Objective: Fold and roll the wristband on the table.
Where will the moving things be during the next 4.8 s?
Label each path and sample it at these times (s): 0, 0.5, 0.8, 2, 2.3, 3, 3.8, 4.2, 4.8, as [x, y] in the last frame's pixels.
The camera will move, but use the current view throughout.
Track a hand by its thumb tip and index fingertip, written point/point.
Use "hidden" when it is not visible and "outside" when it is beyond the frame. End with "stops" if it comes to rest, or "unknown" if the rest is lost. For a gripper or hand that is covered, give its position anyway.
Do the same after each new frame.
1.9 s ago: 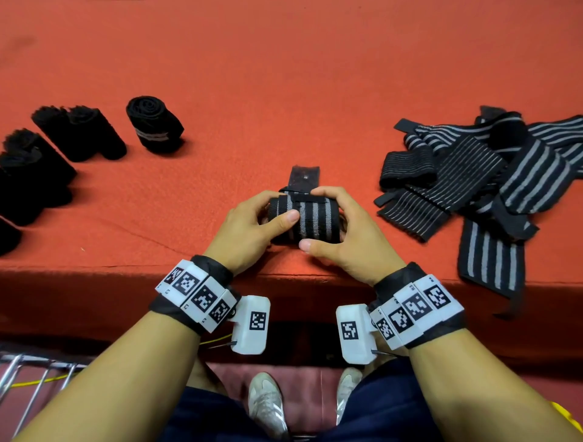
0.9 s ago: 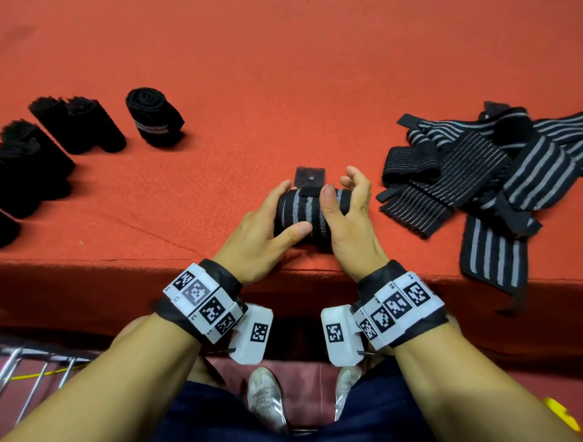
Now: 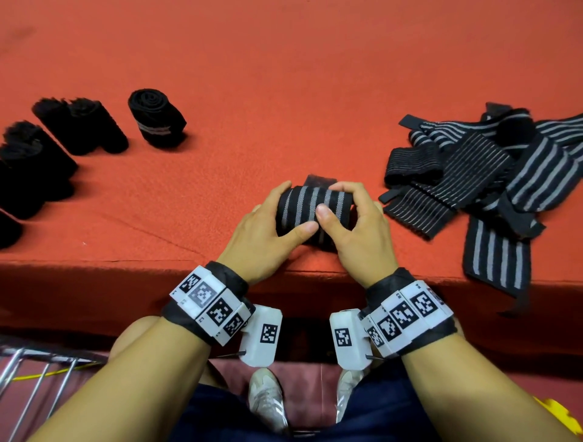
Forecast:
black wristband with grey stripes: [314, 211] [314, 209] [310, 207] [313, 217] [311, 219] [305, 201] [179, 161] [117, 143] [131, 140]
left hand: [317, 225]/[293, 180] [320, 235]/[304, 191] [314, 238]/[295, 183] [324, 244]/[306, 203] [328, 253]/[304, 180] [311, 225]/[291, 192] [194, 187]/[164, 154] [127, 183]/[102, 138] [143, 185]/[131, 142]
right hand: [318, 208]/[327, 193] [325, 195]/[337, 186] [317, 197]/[337, 187] [328, 203]/[325, 189] [333, 195]/[321, 202] [326, 200]/[338, 177] [202, 175]/[200, 158] [139, 177]/[127, 136] [144, 181]/[148, 140]

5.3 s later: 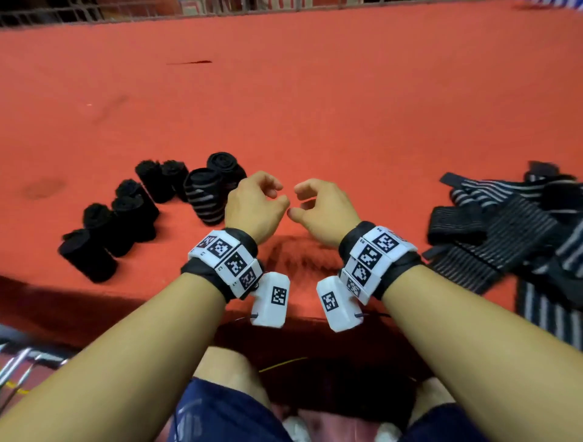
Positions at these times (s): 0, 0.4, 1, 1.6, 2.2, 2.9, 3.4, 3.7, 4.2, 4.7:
black wristband with grey stripes: outside outside outside outside outside outside outside outside outside [477, 244]
left hand: [282, 198]/[283, 190] [468, 232]/[477, 230] [574, 276]/[570, 247] [552, 291]/[551, 271] [578, 308]/[561, 298] outside outside outside outside/[567, 172] [453, 111]/[465, 136]
right hand: [289, 210]/[294, 191] [472, 245]/[474, 231] outside outside outside outside outside outside outside [442, 251]/[453, 272]

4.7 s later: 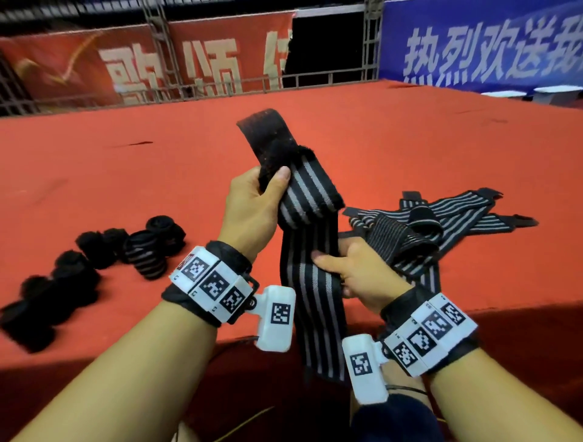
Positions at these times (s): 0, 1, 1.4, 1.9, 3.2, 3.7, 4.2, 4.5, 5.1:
black wristband with grey stripes: [312, 242] [273, 273] [276, 284] [280, 296] [280, 276] [278, 238] stops
black wristband with grey stripes: [420, 220] [420, 220] [420, 220] [420, 220] [420, 220] [420, 220] [424, 213] [421, 191] [415, 166]
left hand: [283, 168]/[292, 181] [256, 213]/[259, 210] [259, 226]/[263, 225] [272, 257]/[261, 230] [290, 240]/[290, 237] [430, 216]/[430, 223] [424, 231]/[420, 239] [427, 223]/[419, 228] [403, 166]/[408, 167]
right hand: [309, 254]/[316, 266] [283, 209]/[280, 211] [278, 237]/[280, 223] [277, 270]/[283, 223] [314, 227]/[313, 223] [427, 229]/[422, 227] [440, 238]/[440, 241] [439, 209]/[435, 191] [433, 180]/[422, 159]

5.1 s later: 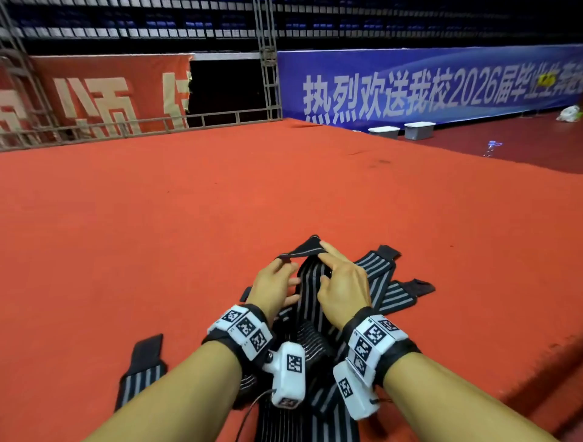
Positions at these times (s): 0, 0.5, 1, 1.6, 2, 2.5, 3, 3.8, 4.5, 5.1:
black wristband with grey stripes: [310, 260] [304, 218] [254, 192] [79, 328] outside outside outside outside outside outside
left hand: [296, 263]/[302, 263] [290, 202]/[299, 197] [192, 170]/[193, 131] outside outside unknown
right hand: [330, 279]/[315, 252] [305, 262]/[306, 239] [277, 265]/[305, 237] [77, 397]/[143, 395] outside unknown

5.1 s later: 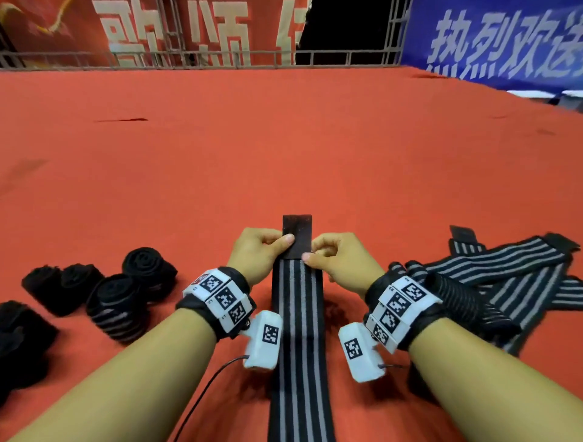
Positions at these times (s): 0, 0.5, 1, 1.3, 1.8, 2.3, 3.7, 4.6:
black wristband with grey stripes: [300, 337] [301, 346] [301, 372] [303, 395] [299, 410] [302, 418] [300, 356] [308, 371]
left hand: [290, 235]/[293, 249] [293, 260]/[288, 271] [285, 277]/[276, 272] [277, 323]/[269, 339] [289, 405]/[266, 419] [286, 383]/[276, 372] [287, 368]/[286, 354] [309, 375]/[288, 318]
right hand: [304, 256]/[309, 259] [309, 293]/[319, 286] [305, 297]/[319, 295] [322, 352]/[339, 366] [316, 413]/[330, 413] [314, 433]/[328, 435] [308, 391]/[334, 331] [331, 360]/[332, 361]

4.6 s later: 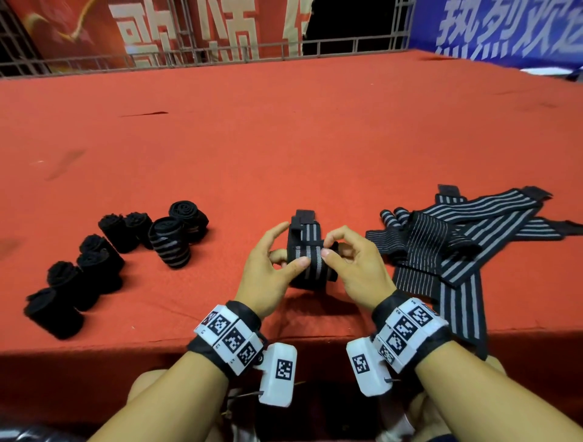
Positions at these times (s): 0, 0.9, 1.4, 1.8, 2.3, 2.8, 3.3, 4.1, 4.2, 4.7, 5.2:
black wristband with grey stripes: [308, 255] [310, 262] [310, 260] [308, 263] [308, 259] [309, 261] [308, 266] [308, 271] stops
left hand: [308, 257]/[293, 223] [304, 250]/[304, 257] [313, 254]/[308, 257] [310, 257]/[302, 253] [318, 271]/[305, 245] [315, 273]/[301, 251] [315, 274]/[304, 260] [311, 279]/[305, 259] [309, 277]/[303, 263] [310, 302]/[301, 260] [317, 288]/[307, 266]
right hand: [323, 249]/[324, 246] [317, 263]/[312, 239] [319, 260]/[319, 260] [317, 276]/[315, 249] [324, 253]/[317, 246] [315, 257]/[315, 255] [309, 255]/[314, 243] [312, 277]/[307, 252] [311, 293]/[306, 256] [312, 278]/[310, 262] [312, 277]/[310, 259]

